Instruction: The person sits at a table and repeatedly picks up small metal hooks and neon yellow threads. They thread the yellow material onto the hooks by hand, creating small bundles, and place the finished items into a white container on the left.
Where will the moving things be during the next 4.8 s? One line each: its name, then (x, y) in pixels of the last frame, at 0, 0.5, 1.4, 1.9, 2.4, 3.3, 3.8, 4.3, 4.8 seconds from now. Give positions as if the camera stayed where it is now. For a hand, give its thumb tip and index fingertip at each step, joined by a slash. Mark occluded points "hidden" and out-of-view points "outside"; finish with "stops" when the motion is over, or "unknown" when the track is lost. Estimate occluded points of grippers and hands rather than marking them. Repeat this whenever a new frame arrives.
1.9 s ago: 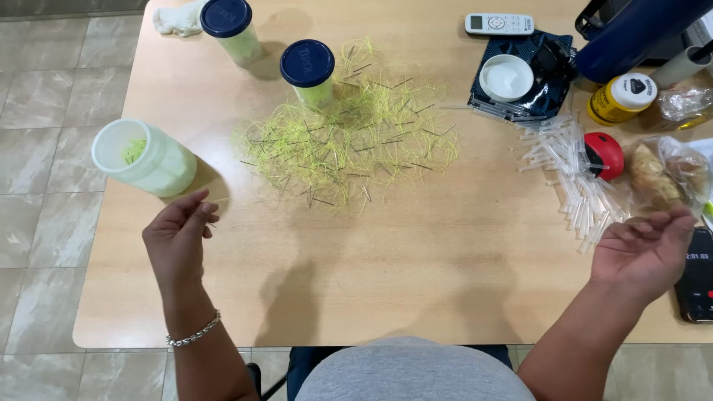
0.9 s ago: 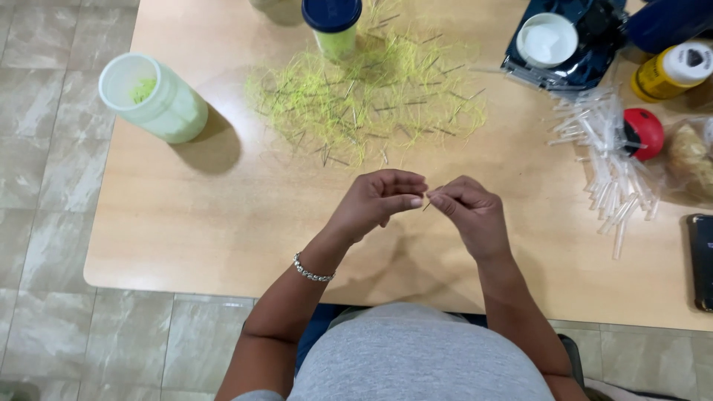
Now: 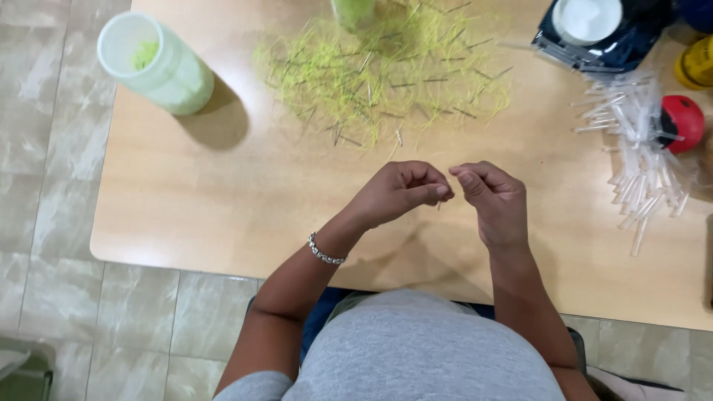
metal needle with neon yellow thread: (442, 197) (443, 190) (431, 174) (338, 84) (327, 91) (440, 145) (446, 173) (440, 168) (444, 143)
left hand: (448, 192)/(451, 188) (440, 196)/(447, 189) (435, 169)/(441, 144) (337, 95)/(342, 81) (326, 96)/(321, 75) (441, 145)/(449, 113) (448, 168)/(464, 155) (447, 160)/(460, 153) (440, 143)/(448, 119)
right hand: (462, 171)/(455, 170) (453, 172)/(448, 167) (438, 184)/(436, 184) (582, 247)/(582, 243) unknown

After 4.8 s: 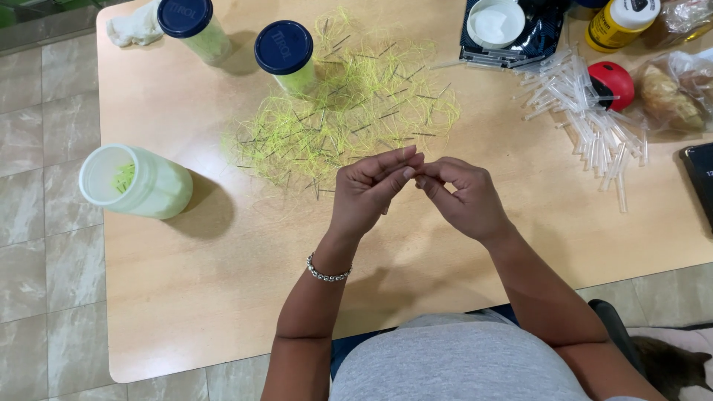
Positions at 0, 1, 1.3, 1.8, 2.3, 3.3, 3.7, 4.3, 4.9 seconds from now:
metal needle with neon yellow thread: (414, 172) (384, 150) (415, 178) (427, 202) (402, 166) (406, 174) (417, 189) (407, 183) (404, 148)
left hand: (411, 173)/(411, 150) (382, 150)/(377, 126) (414, 179)/(419, 158) (425, 207)/(435, 187) (407, 173)/(400, 139) (409, 175)/(410, 153) (417, 194)/(424, 175) (409, 184)/(412, 158) (392, 161)/(408, 150)
right hand: (421, 175)/(413, 174) outside (455, 163)/(446, 148) (436, 168)/(427, 165) (427, 203)/(412, 211) (459, 166)/(450, 159) (434, 167)/(429, 168) (424, 187)/(422, 190) (504, 191)/(502, 192)

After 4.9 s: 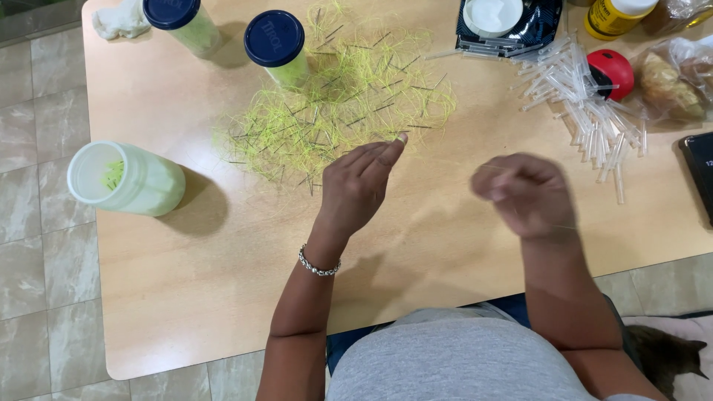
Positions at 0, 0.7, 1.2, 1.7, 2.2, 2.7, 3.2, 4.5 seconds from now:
metal needle with neon yellow thread: (401, 140) (416, 187) (424, 186) (413, 160) (390, 137) (427, 184) (434, 192) (417, 154)
left hand: (388, 153)/(404, 143) (419, 189)/(423, 166) (424, 199)/(430, 172) (414, 175)/(419, 151) (387, 152)/(391, 144) (426, 191)/(430, 174) (429, 203)/(434, 187) (415, 170)/(418, 153)
right hand: (503, 184)/(501, 185) (435, 161)/(424, 158) (425, 177)/(422, 172) (429, 202)/(422, 209) (648, 153)/(639, 155) (438, 175)/(434, 169) (441, 179)/(441, 178) (515, 168)/(511, 173)

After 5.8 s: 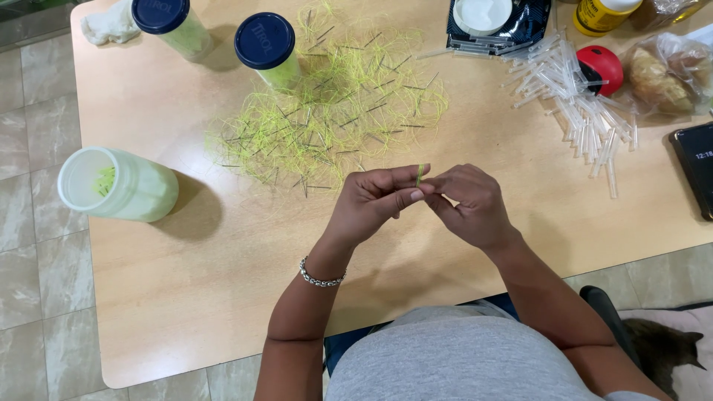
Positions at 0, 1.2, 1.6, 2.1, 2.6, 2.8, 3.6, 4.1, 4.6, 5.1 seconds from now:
metal needle with neon yellow thread: (419, 178) (429, 202) (429, 207) (436, 189) (439, 187) (450, 185) (468, 158) (476, 134) (491, 121) (489, 122)
small clear plastic tube: (432, 52) (432, 52) (432, 52) (432, 52) (432, 52) (432, 52) (432, 52) (432, 52) (442, 52) (466, 47)
left hand: (417, 196)/(422, 171) (427, 210)/(430, 193) (432, 214)/(428, 166) (429, 191)/(429, 185) (431, 190)/(432, 185) (435, 188)/(438, 186) (478, 158)/(475, 160) (475, 135)/(469, 136) (443, 62)/(440, 58) (462, 55)/(460, 52)
right hand: (418, 190)/(418, 188) (436, 202)/(426, 195) (432, 208)/(432, 206) (444, 185)/(442, 187) (448, 185)/(445, 188) (437, 201)/(445, 179) (475, 168)/(467, 150) (482, 131)/(482, 129) (495, 118)/(494, 118) (495, 118)/(493, 119)

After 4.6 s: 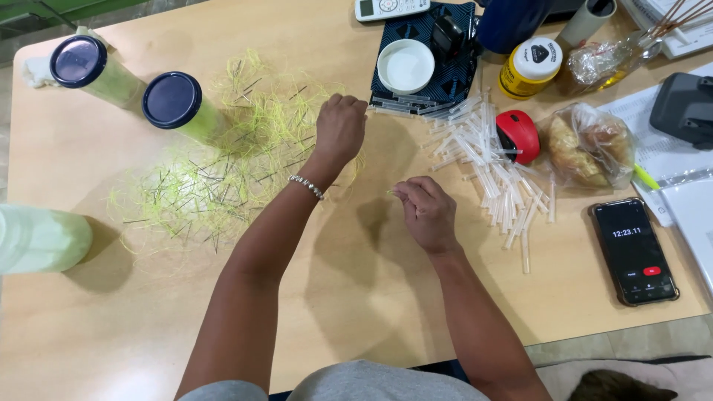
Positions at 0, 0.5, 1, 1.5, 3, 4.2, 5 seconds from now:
metal needle with neon yellow thread: (393, 193) (396, 191) (370, 210) (286, 240) (279, 260) stops
small clear plastic tube: (361, 113) (362, 121) (289, 237) (262, 249) (272, 260) (265, 264) (262, 267)
left hand: (364, 121)/(363, 117) (361, 127)/(360, 123) (284, 242)/(295, 227) (270, 250)/(271, 250) (280, 257)/(285, 254) (279, 259)/(276, 245) (280, 263)/(277, 250)
right hand: (397, 190)/(397, 190) (403, 188)/(399, 188) (373, 208)/(374, 209) (289, 237)/(289, 238) (280, 253)/(285, 255) (283, 256)/(283, 257) (280, 263)/(279, 258)

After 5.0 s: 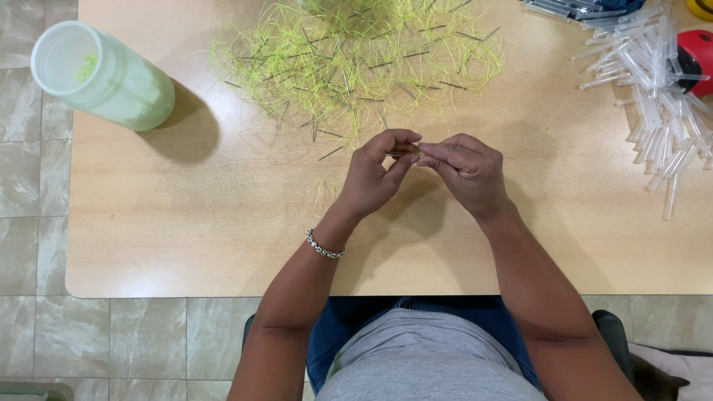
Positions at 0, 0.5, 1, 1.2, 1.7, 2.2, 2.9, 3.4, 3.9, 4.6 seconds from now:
metal needle with neon yellow thread: (418, 153) (418, 149) (418, 149) (418, 149) (422, 151) (421, 148) (317, 121) hidden hidden hidden
small clear plastic tube: (404, 153) (404, 150) (406, 150) (406, 150) (410, 153) (414, 150) (314, 125) hidden hidden hidden
left hand: (416, 155)/(420, 138) (414, 152)/(414, 136) (414, 151)/(416, 137) (417, 152)/(417, 138) (419, 153)/(420, 145) (411, 152)/(412, 139) (313, 126)/(323, 105) unknown
right hand: (419, 153)/(420, 147) (431, 146)/(432, 140) (432, 145)/(431, 137) (432, 145)/(429, 141) (430, 150)/(431, 143) (431, 143)/(436, 139) (429, 148)/(423, 139) (406, 164)/(401, 161) (369, 219)/(357, 194) (433, 145)/(432, 140)

